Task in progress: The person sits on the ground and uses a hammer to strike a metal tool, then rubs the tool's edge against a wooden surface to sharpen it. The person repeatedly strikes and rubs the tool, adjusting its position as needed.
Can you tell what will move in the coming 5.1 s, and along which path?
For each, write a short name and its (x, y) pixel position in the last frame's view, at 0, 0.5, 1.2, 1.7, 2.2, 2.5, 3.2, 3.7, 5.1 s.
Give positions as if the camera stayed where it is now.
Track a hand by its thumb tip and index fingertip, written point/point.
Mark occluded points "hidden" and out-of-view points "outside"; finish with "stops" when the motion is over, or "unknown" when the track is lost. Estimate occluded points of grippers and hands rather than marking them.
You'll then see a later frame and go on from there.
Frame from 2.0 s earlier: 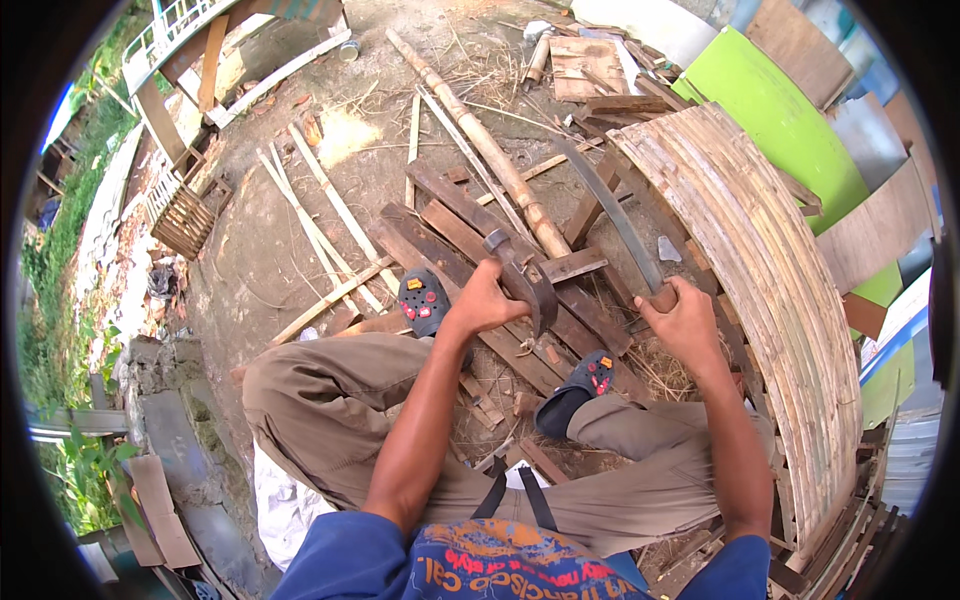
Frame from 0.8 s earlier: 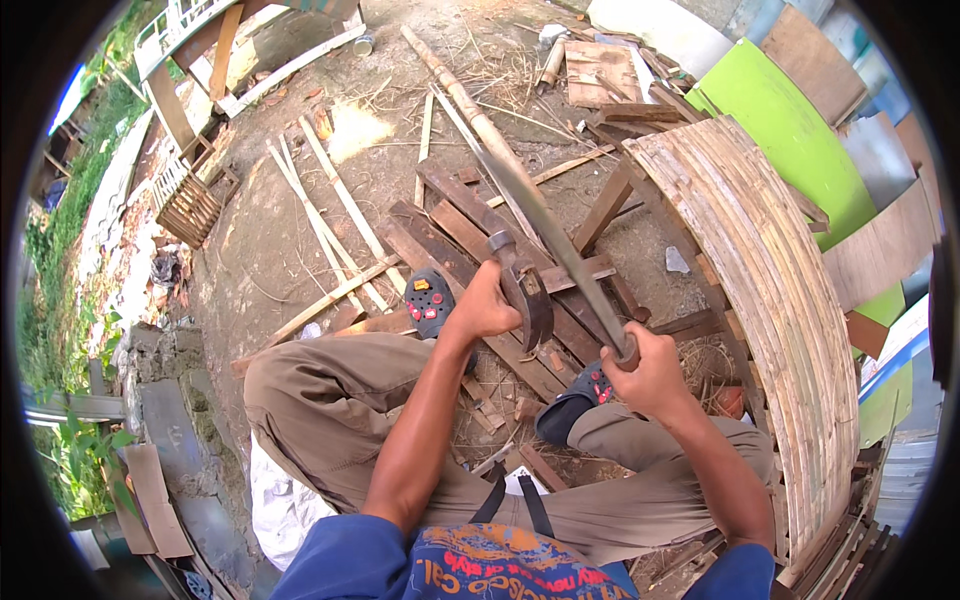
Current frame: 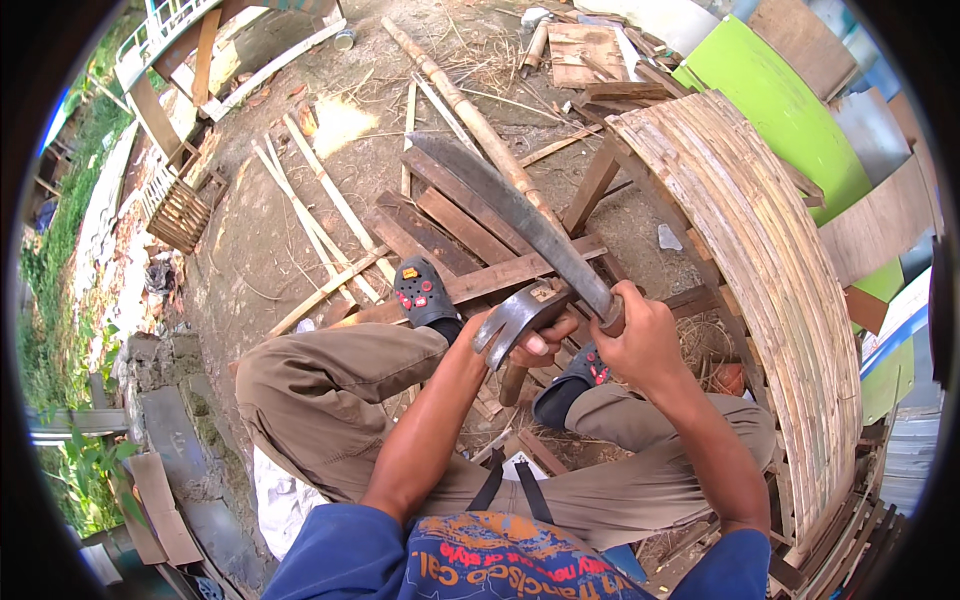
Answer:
claw hammer: (523, 310) (521, 308) (517, 303) (517, 307) (526, 311) (525, 308) (525, 306) (551, 316) (526, 275)
machete: (525, 222) (516, 224) (517, 238) (507, 254) (509, 222) (504, 238) (524, 245) (599, 182) (528, 238)
left hand: (543, 350)/(531, 333) (529, 344)/(527, 332) (520, 331)/(520, 327) (514, 332)/(517, 332) (517, 345)/(518, 342) (511, 344)/(515, 341) (544, 331)/(532, 307) (547, 353)/(555, 333) (534, 292)/(533, 255)
right hand: (592, 322)/(611, 299) (602, 317)/(623, 292) (608, 318)/(626, 290) (616, 315)/(630, 289) (614, 319)/(632, 291) (619, 318)/(635, 290) (601, 326)/(619, 322) (602, 324)/(620, 308) (609, 325)/(629, 294)

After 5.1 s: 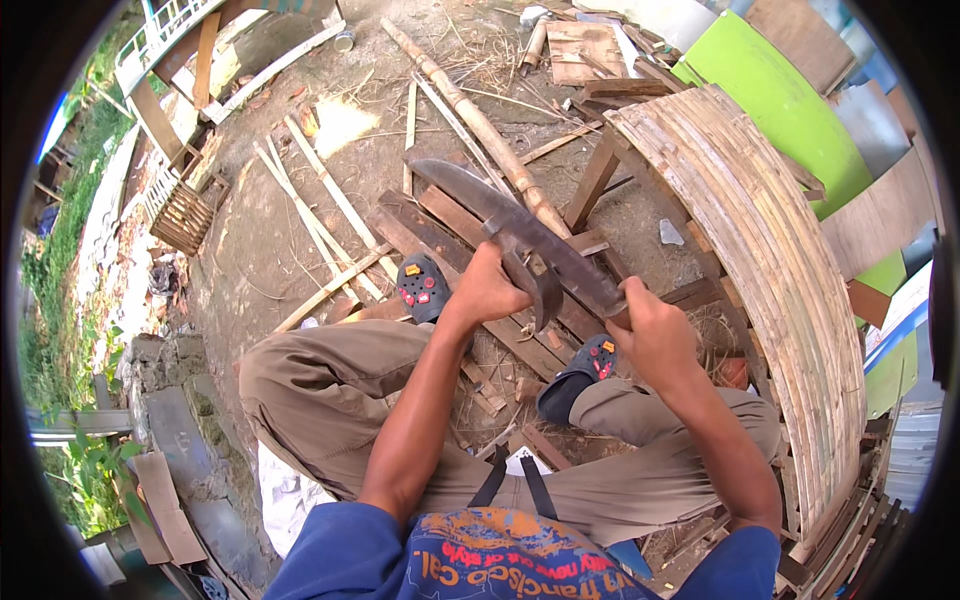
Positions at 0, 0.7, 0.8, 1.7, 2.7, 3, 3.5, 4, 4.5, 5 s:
claw hammer: (526, 270) (526, 273) (525, 271) (527, 286) (531, 290) (532, 293) (550, 309) (544, 284) (503, 255) (476, 276)
machete: (528, 232) (599, 182) (563, 209) (529, 249) (591, 202) (629, 192) (550, 219) (602, 197) (604, 234) (576, 284)
left hand: (535, 286)/(533, 250) (536, 297)/(537, 268) (537, 298)/(538, 268) (532, 292)/(529, 263) (539, 318)/(531, 301) (547, 332)/(535, 306) (550, 339)/(563, 314) (553, 312)/(554, 292) (525, 273)/(515, 260) (496, 275)/(484, 279)
right hand: (610, 318)/(629, 286) (613, 321)/(633, 292) (613, 319)/(634, 290) (619, 322)/(630, 292) (612, 326)/(626, 296) (606, 321)/(622, 305) (603, 326)/(621, 307) (604, 298)/(624, 288) (600, 300)/(623, 294) (577, 329)/(598, 322)

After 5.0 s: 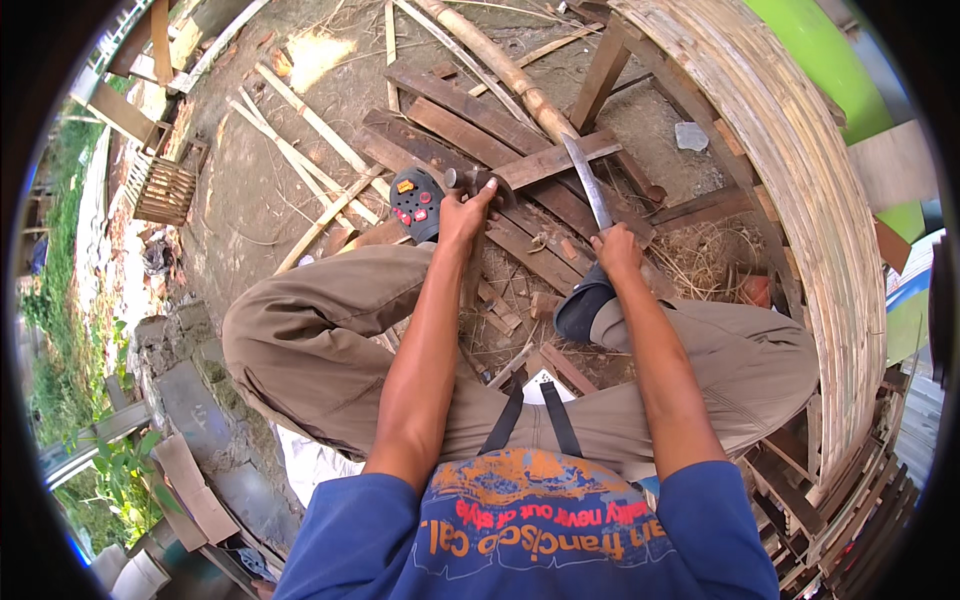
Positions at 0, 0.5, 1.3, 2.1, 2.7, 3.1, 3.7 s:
claw hammer: (475, 183) (477, 176) (455, 153) (490, 158) (479, 170) (485, 190) (504, 199)
small brown block: (543, 306) (552, 271) outside outside (534, 270) (524, 296) (524, 296)
left hand: (499, 180)/(486, 186) (498, 174)/(489, 183) (484, 146)/(468, 137) (515, 159)/(498, 142) (523, 175)/(510, 164) (519, 190)/(496, 181) (529, 197)/(503, 181)
right hand: (593, 236)/(616, 228) (537, 317)/(541, 293) (654, 22)/outside (585, 67)/(613, 2) (578, 223)/(594, 197) (626, 219)/(620, 206) (598, 205)/(601, 200)

